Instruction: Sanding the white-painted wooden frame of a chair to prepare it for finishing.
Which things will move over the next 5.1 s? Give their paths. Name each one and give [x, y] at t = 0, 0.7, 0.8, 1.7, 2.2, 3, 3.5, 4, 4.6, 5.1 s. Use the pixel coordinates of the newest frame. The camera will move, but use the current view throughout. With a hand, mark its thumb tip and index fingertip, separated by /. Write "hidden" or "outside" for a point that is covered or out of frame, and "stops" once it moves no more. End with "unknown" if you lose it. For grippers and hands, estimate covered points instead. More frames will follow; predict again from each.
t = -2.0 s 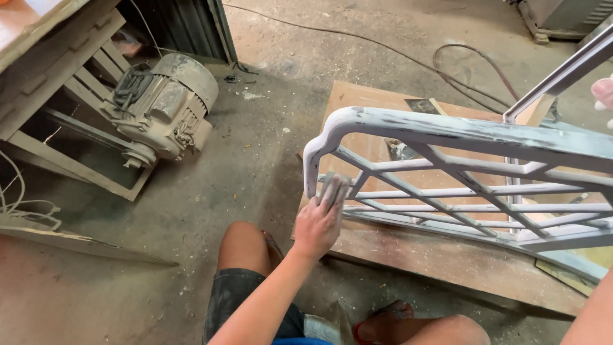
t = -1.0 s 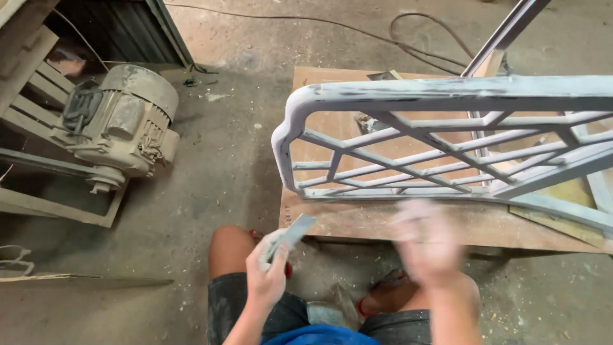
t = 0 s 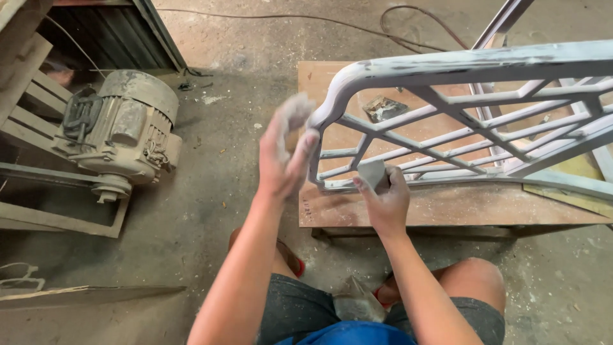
folded grey sandpaper: [371, 173] [331, 178] [336, 172] [351, 173] [375, 165] [358, 181] [339, 187] [332, 191] [349, 201] [334, 201]
left hand: [321, 134]/[307, 95] [371, 92]/[352, 95] [369, 92]/[352, 93] [370, 93]/[349, 97] [369, 93]/[344, 99] [366, 95]/[354, 94] [366, 95]/[349, 97] [366, 92]/[351, 96] [369, 93]/[353, 97] [371, 89]/[353, 94]
right hand: [356, 175]/[377, 175] [331, 167]/[335, 172] [334, 166]/[340, 179] [348, 164]/[351, 174] [366, 160]/[385, 176] [351, 180]/[369, 192] [337, 183]/[349, 201] [333, 182]/[344, 198] [344, 210]/[348, 202] [332, 198]/[327, 196]

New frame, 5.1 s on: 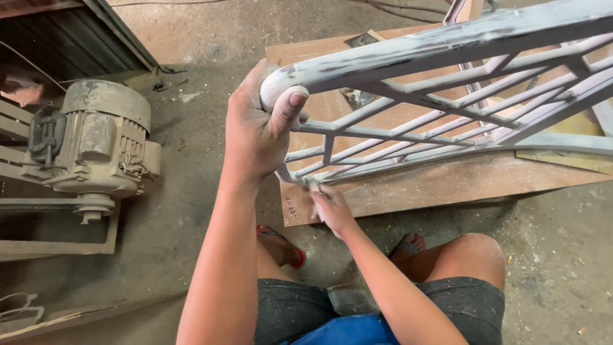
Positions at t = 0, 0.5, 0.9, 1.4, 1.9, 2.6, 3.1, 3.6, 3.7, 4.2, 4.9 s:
folded grey sandpaper: [316, 195] [311, 194] [320, 194] [303, 185] [304, 184] [301, 189] [304, 191] [305, 193] [304, 192] [304, 191] [306, 199]
left hand: [301, 90]/[296, 91] [305, 88]/[294, 94] [300, 92]/[293, 94] [301, 92]/[289, 101] [303, 92]/[288, 102] [306, 95]/[280, 102] [297, 96]/[280, 101] [298, 96]/[288, 96] [298, 95]/[286, 99] [302, 94]/[284, 99] [306, 95]/[286, 94]
right hand: [313, 192]/[309, 190] [310, 188]/[302, 189] [320, 203]/[313, 190] [309, 190]/[301, 180] [308, 187]/[304, 180] [299, 182]/[300, 184] [307, 181]/[308, 196] [310, 183]/[311, 198] [311, 183]/[312, 199] [310, 180]/[310, 197] [306, 190]/[314, 197]

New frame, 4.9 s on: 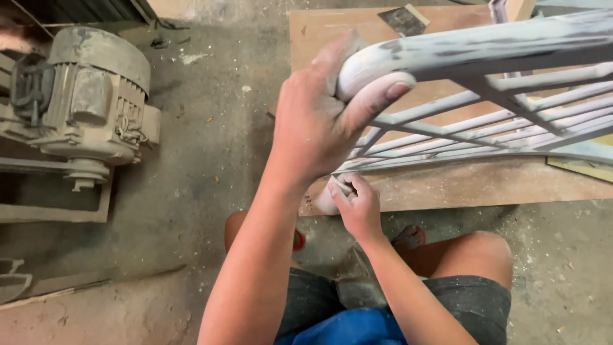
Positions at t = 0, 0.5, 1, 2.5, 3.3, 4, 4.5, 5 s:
folded grey sandpaper: [332, 195] [343, 195] [331, 180] [327, 180] [329, 168] [327, 180] [326, 178] [340, 179]
left hand: [401, 87]/[360, 80] [417, 82]/[378, 78] [417, 85]/[365, 117] [427, 76]/[375, 77] [422, 74]/[375, 75] [419, 74]/[372, 78] [421, 76]/[369, 81] [417, 78]/[368, 83]
right hand: [333, 185]/[342, 193] [334, 203]/[337, 189] [329, 179]/[323, 156] [320, 183]/[311, 162] [326, 171]/[321, 171] [326, 186]/[328, 163] [328, 185]/[327, 162] [343, 190]/[339, 158]

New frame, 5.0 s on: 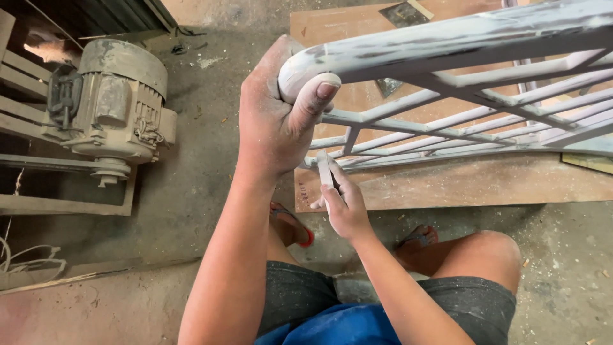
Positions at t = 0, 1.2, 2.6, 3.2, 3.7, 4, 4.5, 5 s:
folded grey sandpaper: [325, 174] [311, 180] [315, 221] [331, 193] [315, 173] [317, 186] [310, 171] [312, 168]
right hand: [326, 185]/[325, 155] [311, 181]/[305, 151] [330, 226]/[319, 180] [331, 216]/[323, 183] [309, 189]/[312, 196] [316, 205]/[318, 209] [301, 177]/[295, 169] [305, 171]/[298, 170]

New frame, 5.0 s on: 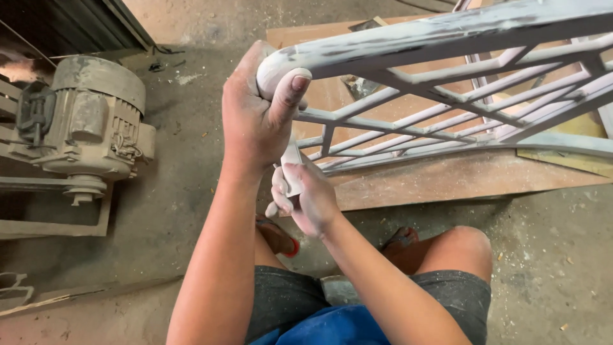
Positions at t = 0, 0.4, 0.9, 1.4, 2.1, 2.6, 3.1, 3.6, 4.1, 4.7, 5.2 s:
folded grey sandpaper: [291, 168] [293, 162] [296, 161] [292, 161] [299, 170] [308, 166] [288, 169] [283, 153] [285, 159] [284, 167] [284, 161]
left hand: [304, 76]/[289, 82] [305, 77]/[292, 82] [310, 76]/[291, 81] [309, 83]/[292, 101] [307, 80]/[290, 104] [297, 69]/[294, 80] [397, 4]/[369, 36] outside/[377, 38] [387, 2]/[374, 45] [384, 1]/[376, 44] [385, 3]/[366, 43]
right hand: [285, 171]/[278, 170] [290, 175]/[280, 167] [291, 179]/[278, 163] [287, 174]/[273, 166] [299, 180]/[288, 153] [306, 184]/[300, 141] [268, 173]/[276, 126] [268, 162]/[265, 118] [272, 169]/[272, 123] [279, 176]/[279, 133] [278, 171]/[277, 125]

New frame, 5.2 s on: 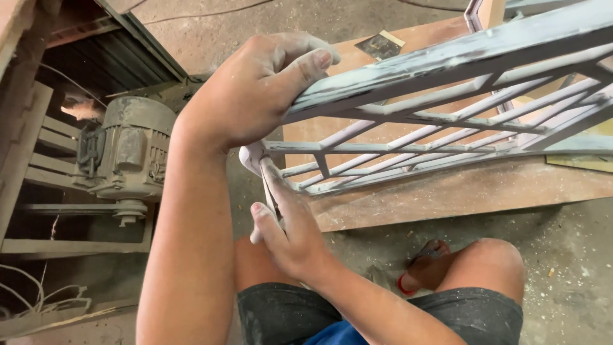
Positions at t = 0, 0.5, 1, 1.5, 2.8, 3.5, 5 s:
folded grey sandpaper: [271, 192] [301, 168] [280, 162] [285, 171] [278, 159] [287, 159] [426, 273]
left hand: [329, 55]/[327, 85] [321, 56]/[330, 66] [320, 53]/[307, 88] [319, 50]/[312, 87] [318, 49]/[319, 83] [314, 54]/[334, 42] [431, 194]/[413, 135]
right hand: [263, 203]/[265, 158] [296, 191]/[279, 160] [268, 177]/[263, 148] [292, 182]/[303, 157] [262, 174]/[249, 163] [276, 173]/[277, 176] [420, 268]/[416, 266]

